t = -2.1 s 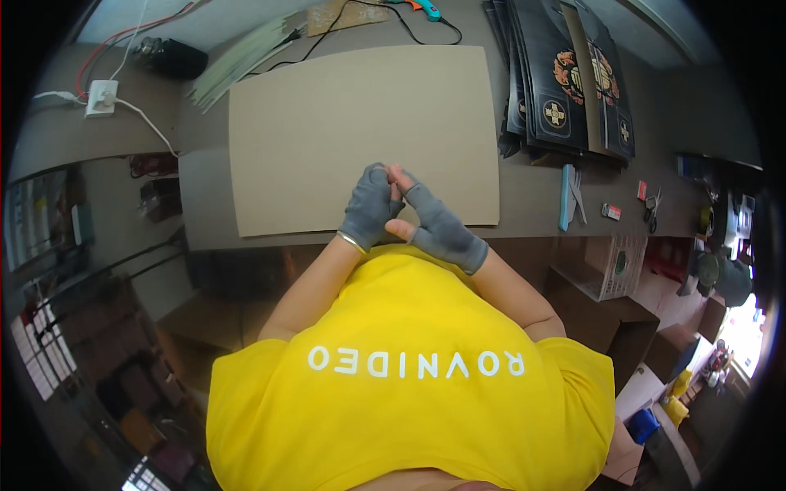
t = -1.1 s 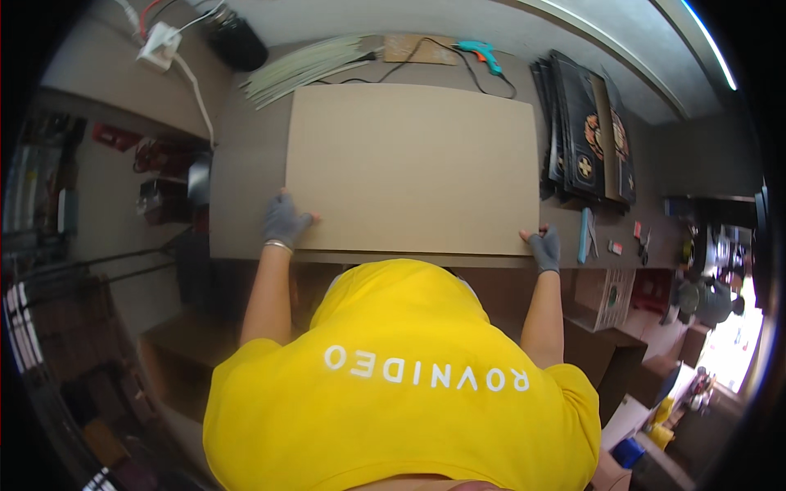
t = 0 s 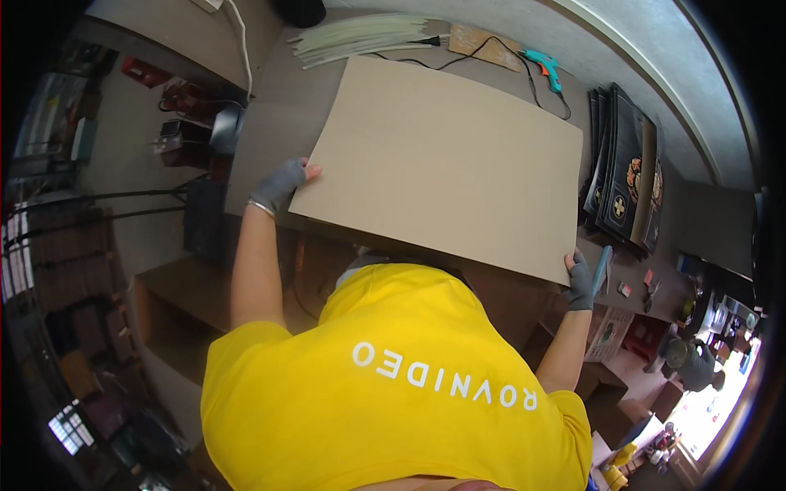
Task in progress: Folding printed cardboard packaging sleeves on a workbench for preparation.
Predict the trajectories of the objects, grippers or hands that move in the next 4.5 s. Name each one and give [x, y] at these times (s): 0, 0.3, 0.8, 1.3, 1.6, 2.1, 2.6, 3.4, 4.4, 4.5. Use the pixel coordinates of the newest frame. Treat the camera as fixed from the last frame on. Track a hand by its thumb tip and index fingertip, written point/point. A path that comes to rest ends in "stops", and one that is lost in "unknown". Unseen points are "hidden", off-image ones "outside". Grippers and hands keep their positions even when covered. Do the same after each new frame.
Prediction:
stack of brown-backed cardboard sheets: [447, 172] [447, 172] [447, 172] [447, 172] [447, 172] [447, 172] [466, 193] [457, 179] stops
black printed cardboard sleeve with brown back: [447, 164] [457, 167] [470, 174] [470, 172] [462, 175] [463, 166] [510, 140] [457, 90] [465, 95] [483, 109]
left hand: [320, 169]/[310, 166] [352, 136]/[346, 102] [442, 166]/[446, 136] [443, 156]/[449, 127] [347, 118]/[335, 95] [434, 233]/[455, 205] [440, 169]/[472, 157] [414, 90]/[430, 75] [409, 114]/[426, 85] [422, 136]/[445, 99]
right hand: [567, 252]/[563, 241] [563, 257]/[566, 240] [589, 233]/[574, 217] [589, 220]/[574, 207] [568, 239]/[565, 234] [589, 207]/[575, 198] [533, 259]/[560, 246] [572, 235]/[578, 230] [549, 252]/[562, 249] [551, 252]/[563, 245]

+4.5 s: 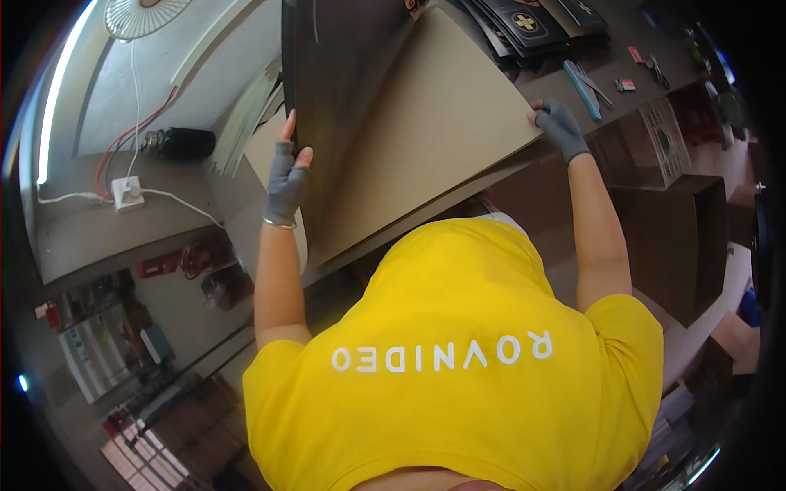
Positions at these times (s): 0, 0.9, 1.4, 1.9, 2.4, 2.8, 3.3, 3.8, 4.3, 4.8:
stack of brown-backed cardboard sheets: [403, 141] [394, 146] [376, 133] [391, 133] [389, 128] [391, 190] [363, 259] [366, 223] [356, 250] [354, 243]
black printed cardboard sleeve with brown back: [332, 86] [346, 100] [376, 123] [391, 132] [389, 128] [391, 190] [363, 258] [367, 220] [357, 249] [355, 242]
left hand: [309, 150]/[296, 113] [314, 151]/[317, 137] [380, 195]/[401, 165] [426, 222]/[428, 214] [447, 226]/[438, 229] [444, 264]/[471, 229] [423, 372]/[425, 323] [440, 315]/[431, 302] [420, 332]/[412, 322] [391, 348]/[382, 346]
right hand: [529, 118]/[534, 103] [448, 7]/[435, 15] [540, 67]/[517, 80] [513, 107]/[528, 110] [517, 106]/[498, 99] [505, 209]/[490, 183] [405, 343]/[400, 346] [377, 343]/[373, 346] [337, 146]/[328, 124] [362, 110]/[370, 99]

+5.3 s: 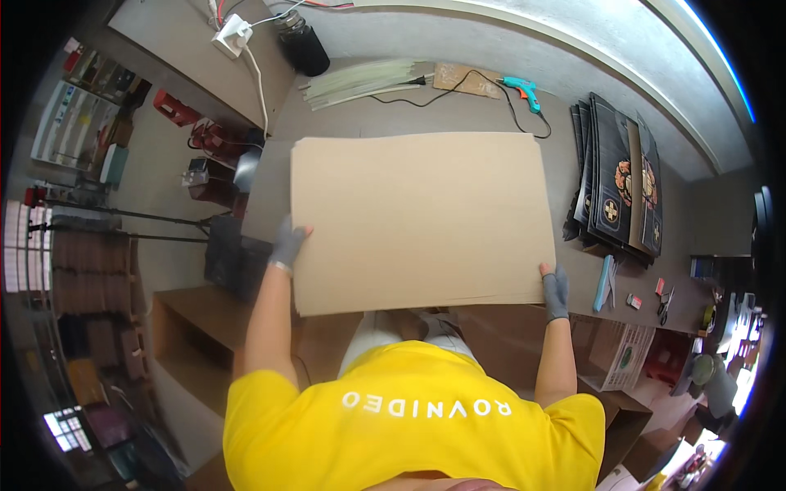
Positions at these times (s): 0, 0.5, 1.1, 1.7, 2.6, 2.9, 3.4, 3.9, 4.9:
stack of brown-backed cardboard sheets: [421, 221] [440, 193] [435, 200] stops
black printed cardboard sleeve with brown back: [421, 221] [443, 194] [436, 193] [454, 201] [455, 205] [448, 203] stops
left hand: [309, 226]/[302, 213] [349, 187]/[326, 171] [326, 210]/[315, 204] [396, 206]/[389, 162] [423, 241]/[440, 184] [413, 244]/[442, 182] [425, 229]/[437, 175] [442, 205]/[448, 160] [451, 209]/[456, 160]
right hand: [543, 262]/[545, 260] [554, 269]/[563, 269] [557, 275]/[554, 265] [557, 274]/[558, 256] [565, 224]/[553, 212] [557, 214]/[548, 192] [455, 213]/[469, 183] [458, 192]/[478, 167] [463, 173]/[480, 146]

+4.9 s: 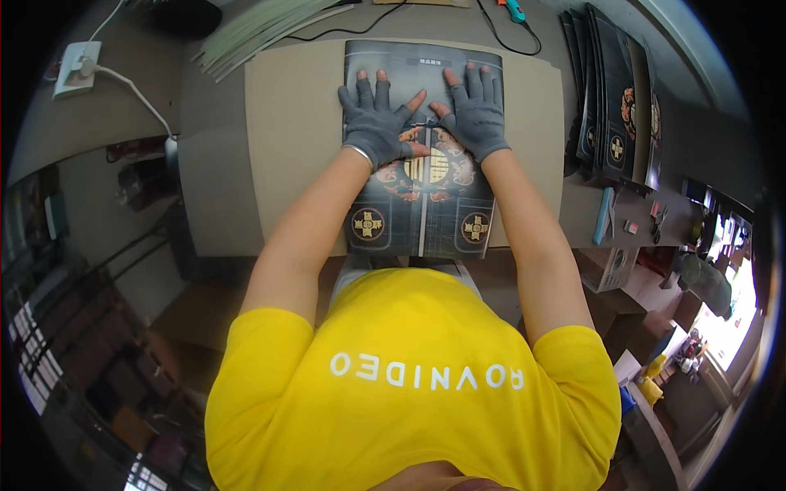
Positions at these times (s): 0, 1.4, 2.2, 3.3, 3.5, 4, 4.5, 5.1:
left hand: [426, 153]/[422, 90] [430, 140]/[398, 78] [433, 132]/[398, 74] [427, 134]/[419, 84] [428, 130]/[417, 80] [389, 118]/[378, 71] [397, 160]/[383, 109] [389, 252]/[381, 200]

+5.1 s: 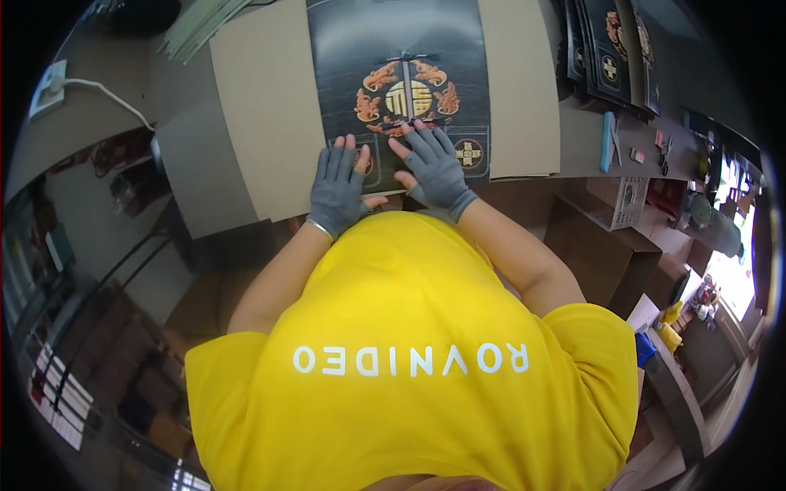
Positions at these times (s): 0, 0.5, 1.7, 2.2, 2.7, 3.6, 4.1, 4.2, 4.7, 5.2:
black printed cardboard sleeve with brown back: [405, 88] [415, 71] [620, 33] stops
black printed cardboard sleeve with brown back: [273, 104] [273, 104] [273, 104] [397, 84] [388, 92] [420, 92] [414, 86] [405, 91] stops
left hand: [385, 197]/[368, 143] [390, 156]/[370, 107] [288, 157]/[232, 159] [298, 158]/[241, 161] [253, 148]/[239, 134] [389, 98]/[380, 55] [395, 129]/[381, 58] [397, 127]/[381, 57] [390, 95]/[380, 52] [396, 93]/[374, 33]
right hand: [399, 172]/[397, 137] [452, 134]/[459, 95] [662, 103]/[672, 104] [546, 125]/[561, 111] [562, 122]/[554, 109] [563, 74]/[546, 51] [455, 78]/[465, 36] [418, 86]/[415, 51] stops

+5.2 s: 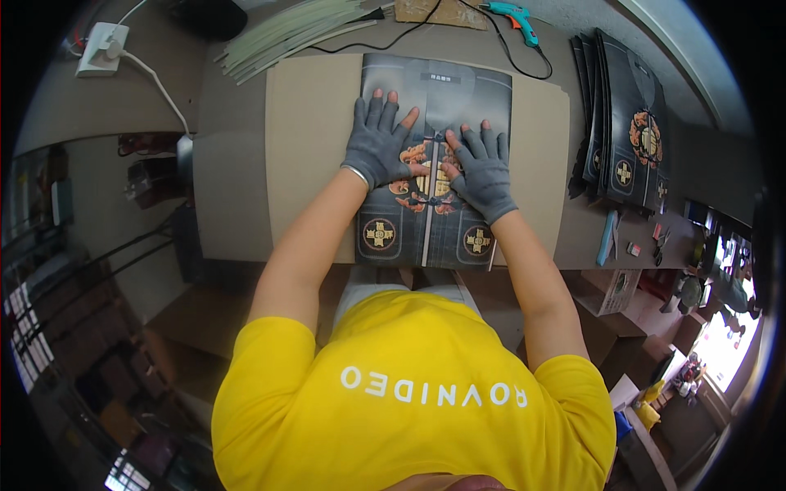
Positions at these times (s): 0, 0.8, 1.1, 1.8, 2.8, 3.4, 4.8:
black printed cardboard sleeve with brown back: [432, 166] [430, 174] [430, 178] [425, 177] [434, 174] [441, 183] [611, 118]
left hand: [424, 170]/[416, 108] [432, 167]/[410, 97] [432, 166]/[413, 95] [429, 162]/[428, 106] [430, 156]/[430, 102] [420, 163]/[415, 111] [302, 193]/[257, 183]
right hand: [448, 164]/[451, 132] [442, 126]/[459, 86] [442, 128]/[458, 86] [439, 127]/[459, 87] [431, 145]/[434, 125] [433, 135]/[440, 106] [665, 187]/[662, 179]

